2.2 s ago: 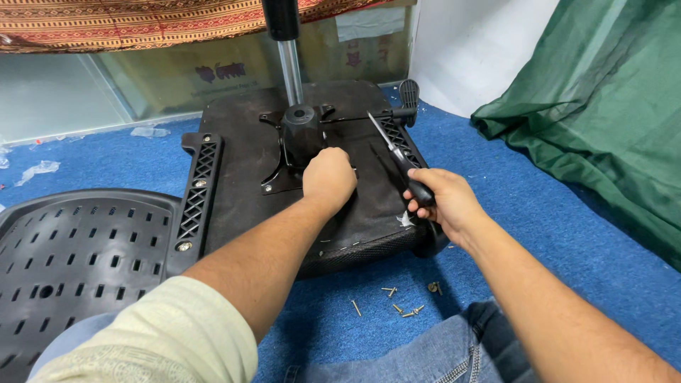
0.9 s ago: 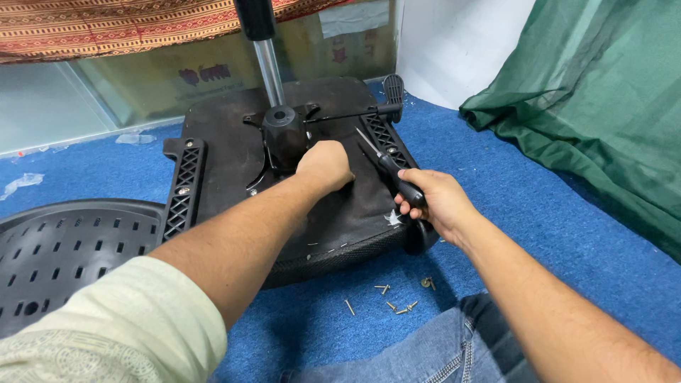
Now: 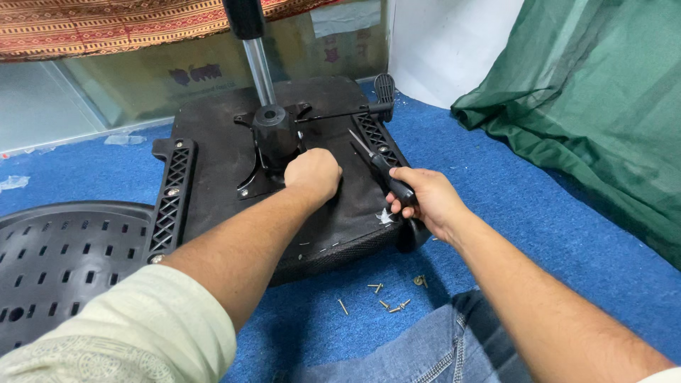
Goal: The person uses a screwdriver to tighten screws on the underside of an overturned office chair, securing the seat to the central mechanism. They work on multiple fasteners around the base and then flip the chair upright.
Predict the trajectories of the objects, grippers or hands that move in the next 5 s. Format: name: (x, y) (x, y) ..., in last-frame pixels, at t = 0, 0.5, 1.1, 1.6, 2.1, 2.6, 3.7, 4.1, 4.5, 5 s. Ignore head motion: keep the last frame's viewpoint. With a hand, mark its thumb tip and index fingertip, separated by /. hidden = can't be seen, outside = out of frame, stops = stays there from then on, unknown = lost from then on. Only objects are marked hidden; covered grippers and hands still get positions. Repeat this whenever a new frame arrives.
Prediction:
black-handled screwdriver: (380, 163) (380, 165) (377, 167) (375, 168) (376, 170) (378, 169) (368, 168) (292, 198) (283, 208) (279, 206)
left hand: (335, 173)/(326, 175) (329, 167)/(324, 172) (322, 156)/(318, 165) (330, 171)/(327, 171) (323, 155)/(318, 164) (335, 173)/(324, 178) (341, 160)/(334, 191) (296, 202)/(290, 207) (290, 215)/(291, 206) (284, 210)/(291, 194)
right hand: (395, 170)/(392, 183) (393, 171)/(392, 185) (392, 172)/(392, 187) (390, 174)/(391, 189) (390, 174)/(391, 190) (391, 174)/(392, 189) (377, 182)/(381, 199) (329, 171)/(347, 186) (324, 176)/(342, 173) (323, 175)/(353, 173)

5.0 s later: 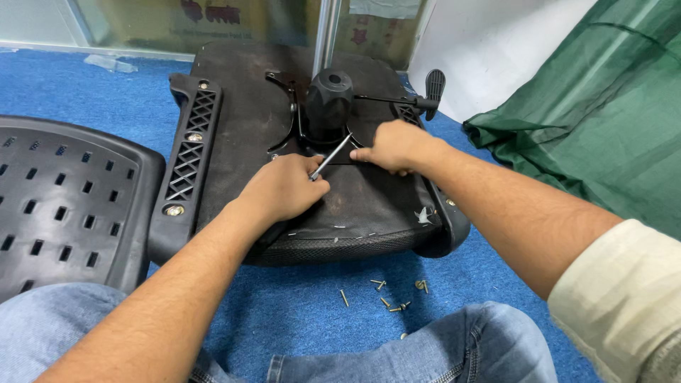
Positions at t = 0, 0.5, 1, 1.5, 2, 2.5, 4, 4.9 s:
right hand: (356, 156)/(386, 162) (365, 151)/(382, 159) (372, 143)/(378, 145) (371, 158)/(364, 153) (368, 160)/(368, 155) (356, 148)/(384, 155) (361, 150)/(384, 155) (361, 150)/(389, 163)

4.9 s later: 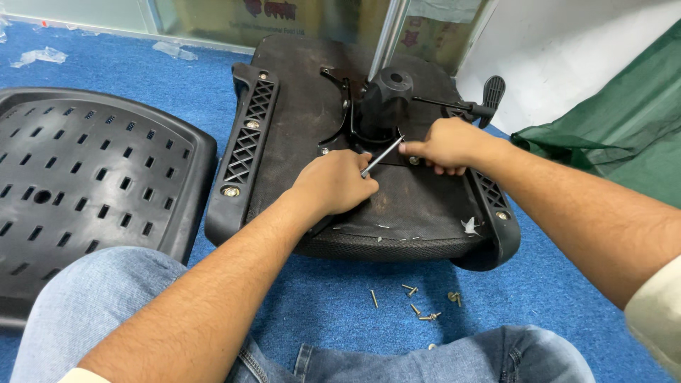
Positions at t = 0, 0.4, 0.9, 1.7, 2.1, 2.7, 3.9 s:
black-handled screwdriver: (363, 173) (364, 176) (363, 177) (365, 175) (366, 173) (448, 175) (468, 116)
silver screw: (415, 160) (419, 126) (431, 163) (419, 160) (413, 157) hidden (410, 160)
flat metal washer: (414, 162) (417, 129) (396, 209) stops
left hand: (368, 182)/(367, 166) (368, 185)/(367, 163) (369, 185)/(367, 164) (372, 185)/(368, 176) (372, 180)/(366, 175) (459, 145)/(450, 176) (410, 161)/(408, 158)
right hand: (409, 151)/(437, 166) (425, 130)/(422, 120) (436, 162)/(431, 149) (418, 153)/(417, 158) (413, 155)/(426, 161) (457, 215)/(456, 199) (496, 92)/(497, 85)

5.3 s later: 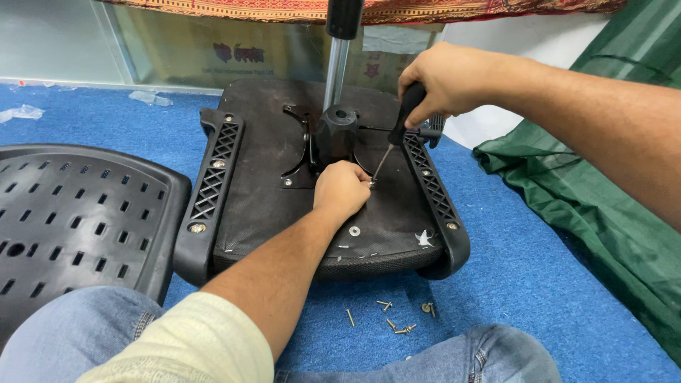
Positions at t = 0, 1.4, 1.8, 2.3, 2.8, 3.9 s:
black-handled screwdriver: (397, 134) (394, 132) (394, 135) (385, 143) (398, 141) (399, 134)
right hand: (414, 127)/(412, 104) (418, 120)/(394, 102) (396, 117)/(426, 109) (392, 135)/(395, 110) (426, 133)/(405, 118) (426, 122)/(404, 107)

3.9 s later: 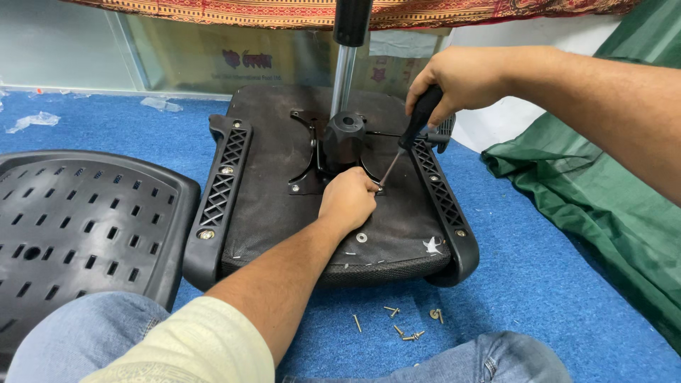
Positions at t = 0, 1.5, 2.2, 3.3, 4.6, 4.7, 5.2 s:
left hand: (370, 193)/(376, 191) (379, 193)/(374, 192) (379, 194)/(374, 197) (379, 193)/(376, 196) (383, 196)/(372, 205) stops
right hand: (433, 128)/(412, 112) (433, 135)/(417, 103) (429, 134)/(417, 102) (416, 130)/(451, 128) (416, 131)/(408, 106) (411, 129)/(401, 105) (416, 139)/(412, 112)

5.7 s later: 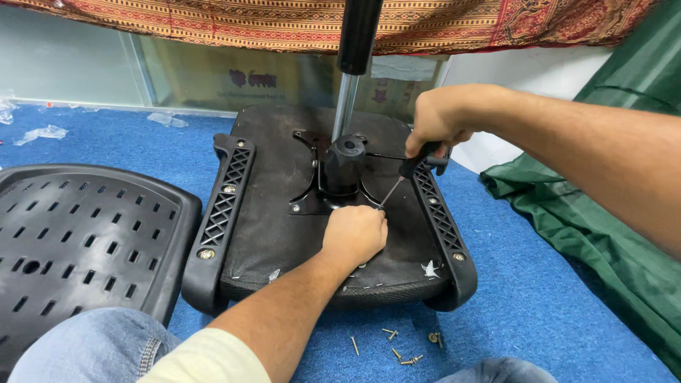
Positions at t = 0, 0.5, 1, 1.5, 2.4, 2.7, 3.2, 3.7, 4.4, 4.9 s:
black-handled screwdriver: (408, 168) (405, 168) (416, 175) (404, 170) (416, 175) (412, 174) (403, 172) (412, 171) (411, 171) (419, 177)
left hand: (386, 220)/(377, 226) (381, 221)/(373, 229) (379, 222)/(373, 228) (378, 223)/(373, 227) stops
right hand: (414, 158)/(439, 153) (420, 165)/(418, 142) (436, 177)/(433, 150) (412, 160)/(425, 152) (430, 173)/(458, 163) (439, 175)/(426, 144) (407, 166)/(428, 148) (439, 171)/(431, 154) (442, 172)/(424, 149) (428, 172)/(449, 171)

